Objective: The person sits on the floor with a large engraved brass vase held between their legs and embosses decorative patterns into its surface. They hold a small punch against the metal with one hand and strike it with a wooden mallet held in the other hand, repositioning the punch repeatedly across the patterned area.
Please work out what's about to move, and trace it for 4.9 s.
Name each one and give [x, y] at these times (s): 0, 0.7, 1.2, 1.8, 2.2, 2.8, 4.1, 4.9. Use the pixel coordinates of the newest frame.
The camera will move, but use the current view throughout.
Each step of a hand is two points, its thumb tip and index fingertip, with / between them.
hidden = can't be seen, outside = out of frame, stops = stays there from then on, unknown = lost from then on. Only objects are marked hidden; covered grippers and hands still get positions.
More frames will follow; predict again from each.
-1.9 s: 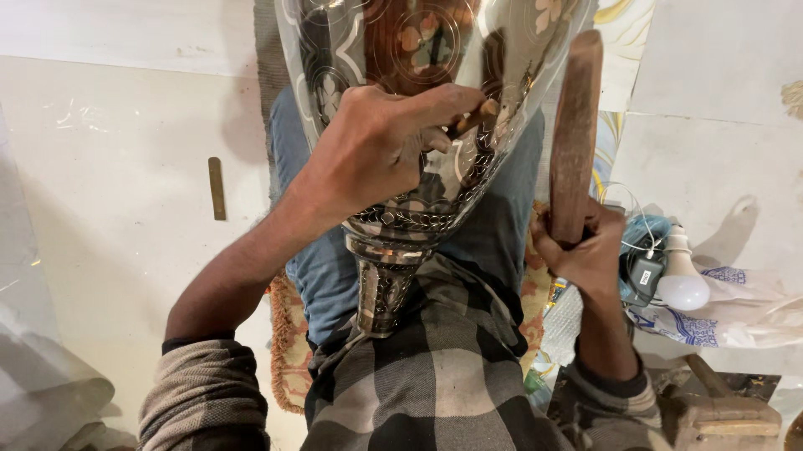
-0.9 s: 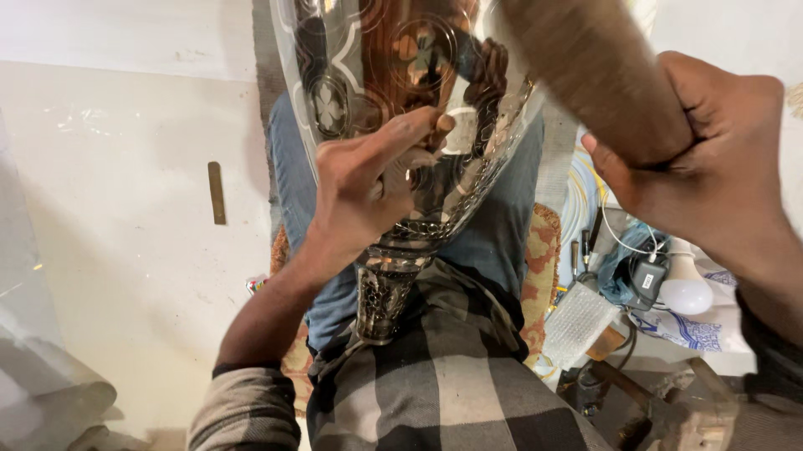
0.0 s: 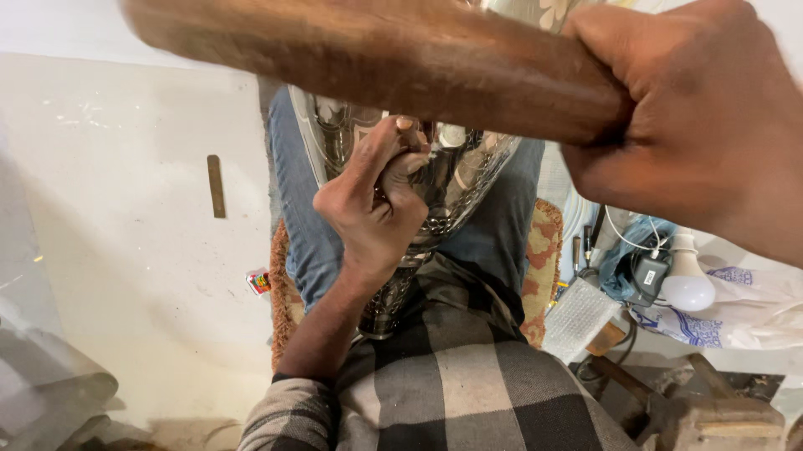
wooden mallet stick: [452, 65] [554, 51] [565, 76] [638, 147] [561, 172] [511, 116] [536, 122] [496, 49]
small metal punch: [405, 130] [433, 121] [444, 124] [493, 158] [483, 159] hidden [440, 104] [444, 101]
left hand: [396, 154]/[394, 121] [406, 143]/[416, 103] [417, 153]/[433, 119] [420, 155]/[501, 143] [423, 156]/[503, 134] [408, 182]/[419, 115] [423, 121]/[435, 87] [420, 137]/[440, 92]
right hand: [582, 141]/[602, 93] [582, 126]/[599, 99] [568, 129]/[597, 100] [553, 197]/[567, 202] [562, 213]/[584, 246] [581, 158]/[606, 120] [517, 191]/[541, 176] [549, 129]/[568, 90]

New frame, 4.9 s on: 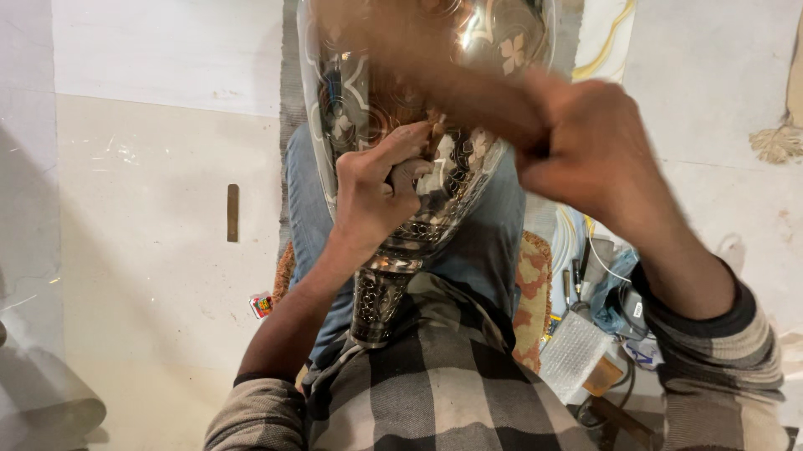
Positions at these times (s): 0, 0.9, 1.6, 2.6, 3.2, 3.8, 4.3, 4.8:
wooden mallet stick: [474, 95] [552, 193] [521, 166] [519, 115] [558, 91] [582, 182] [534, 243] [526, 238]
small metal punch: [434, 135] [473, 174] [452, 165] [436, 145] [448, 147] [474, 167] [477, 196] [470, 188]
left hand: [415, 165]/[430, 127] [421, 169]/[484, 158] [413, 177]/[459, 149] [414, 167]/[428, 129] [414, 170]/[452, 127] [435, 168]/[490, 152] [451, 185]/[493, 193] [435, 176]/[492, 178]
right hand: [520, 158]/[532, 126] [515, 237]/[526, 227] [536, 216]/[552, 207] [482, 189]/[495, 165] [535, 153]/[544, 130] [523, 226]/[536, 225] [497, 266]/[508, 261] [513, 278]/[518, 260]

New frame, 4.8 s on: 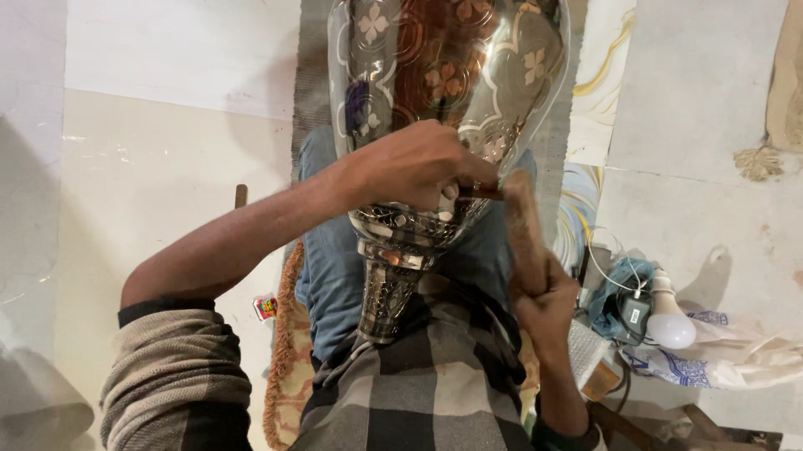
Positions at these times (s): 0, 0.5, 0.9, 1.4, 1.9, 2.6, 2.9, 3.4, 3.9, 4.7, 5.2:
wooden mallet stick: [527, 244] [606, 118] [506, 52] [522, 80] [614, 87] [545, 228] [506, 228] [596, 220] [517, 86] [521, 129] [618, 114]
small metal punch: [479, 193] [452, 149] [429, 103] [458, 64] [477, 117] [477, 148] [470, 164] [461, 131] [427, 100] [447, 107] [471, 117]
left hand: [446, 181]/[500, 183] [416, 172]/[454, 126] [408, 132]/[423, 84] [430, 82]/[457, 28] [431, 135]/[480, 103] [441, 142]/[496, 142] [447, 143]/[489, 162] [421, 123]/[484, 114] [397, 143]/[415, 78] [415, 123]/[443, 81] [425, 141]/[477, 98]
right hand: [514, 283]/[520, 265] [541, 188]/[555, 188] [562, 125]/[562, 83] [490, 155]/[501, 136] [552, 166]/[567, 147] [501, 253]/[516, 243] [486, 255]/[494, 254] [516, 234]/[529, 228] [563, 157]/[573, 128] [490, 186]/[506, 167] [592, 170]/[653, 90]

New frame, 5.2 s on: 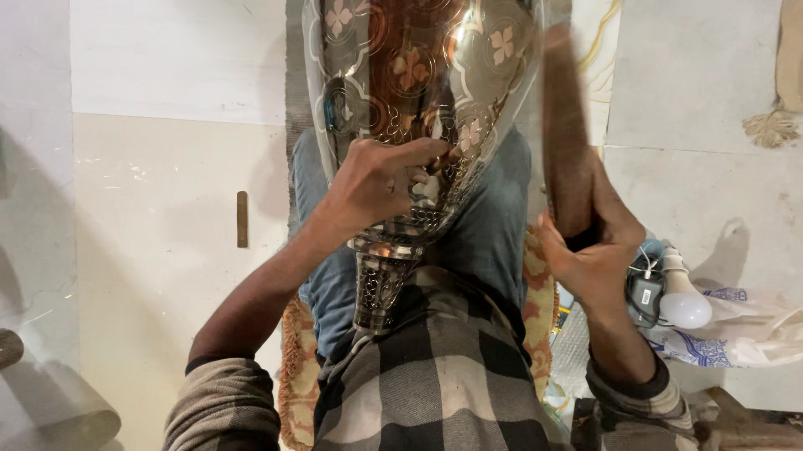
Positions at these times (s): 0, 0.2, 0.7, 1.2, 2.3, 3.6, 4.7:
wooden mallet stick: [568, 157] [579, 169] [530, 229] [528, 238] [528, 129] [600, 169] [547, 154]
small metal punch: [444, 159] [451, 165] [457, 175] [414, 133] [430, 153] [477, 159] [420, 158]
left hand: [406, 181]/[447, 143] [405, 189]/[455, 149] [409, 180]/[468, 165] [419, 146]/[424, 117] [412, 165]/[420, 135] [428, 181]/[480, 150] [405, 170]/[418, 131]
right hand: [552, 205]/[596, 136] [548, 227]/[580, 168] [533, 283]/[548, 228] [512, 284]/[548, 239] [565, 155]/[495, 104] [577, 228]/[607, 170] [581, 186]/[518, 131]

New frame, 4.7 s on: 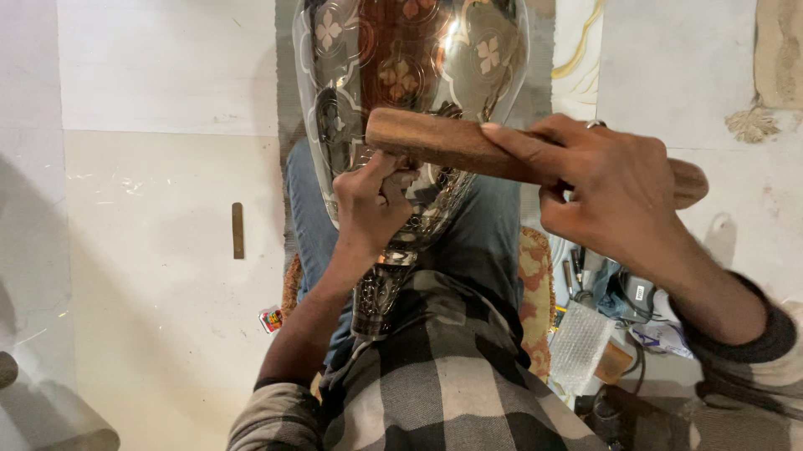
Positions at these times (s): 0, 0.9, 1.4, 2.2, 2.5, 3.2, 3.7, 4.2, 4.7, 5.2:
wooden mallet stick: [527, 155] [485, 152] [519, 202] [516, 215] [553, 160] [524, 160] [526, 155] [511, 222] [534, 180] [517, 165]
small metal punch: [406, 164] [407, 175] [445, 177] [435, 162] [422, 165] [394, 186] [424, 176] [440, 189] [423, 172] [413, 165]
left hand: [393, 176]/[403, 138] [394, 186]/[401, 158] [416, 194]/[457, 161] [398, 189]/[434, 150] [393, 195]/[418, 144] [379, 200]/[376, 167] [398, 200]/[421, 159] [403, 196]/[443, 172] [390, 206]/[417, 156] [389, 192]/[400, 155]
right hand: [562, 185]/[498, 134] [525, 180]/[470, 130] [543, 245]/[536, 184] [504, 263]/[528, 213] [535, 196]/[547, 147] [540, 182]/[470, 145] [549, 218]/[513, 150] [528, 270]/[534, 214] [520, 225]/[545, 170] [551, 200]/[512, 158]

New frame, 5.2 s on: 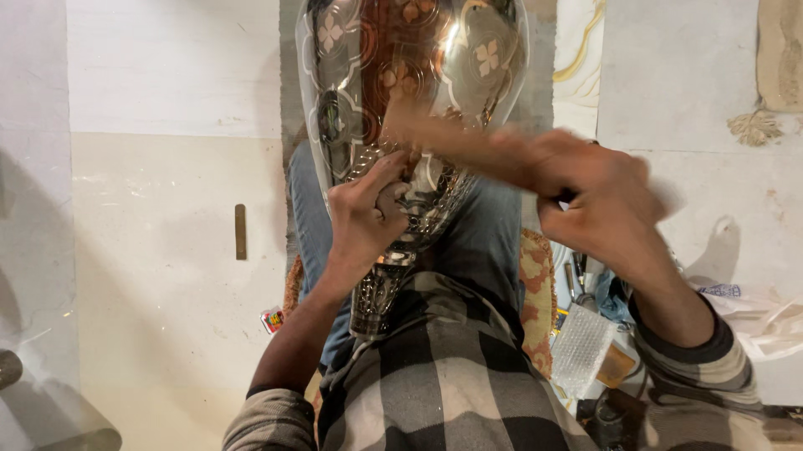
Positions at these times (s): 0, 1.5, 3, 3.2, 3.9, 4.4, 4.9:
wooden mallet stick: [514, 160] [519, 163] [543, 210] [537, 236] [505, 153] [510, 151] [548, 189]
small metal punch: [410, 163] [397, 184] [463, 175] [468, 189] [413, 176] [414, 179] [434, 181]
left hand: [386, 190]/[397, 152] [392, 191]/[395, 158] [417, 195]/[468, 159] [419, 187]/[475, 178] [401, 204]/[403, 169] [402, 195]/[409, 167] [421, 202]/[436, 168]
right hand: [550, 196]/[510, 154] [539, 185]/[473, 142] [549, 252]/[549, 203] [534, 277]/[548, 236] [554, 207]/[532, 130] [549, 189]/[540, 118] [567, 220]/[536, 163]

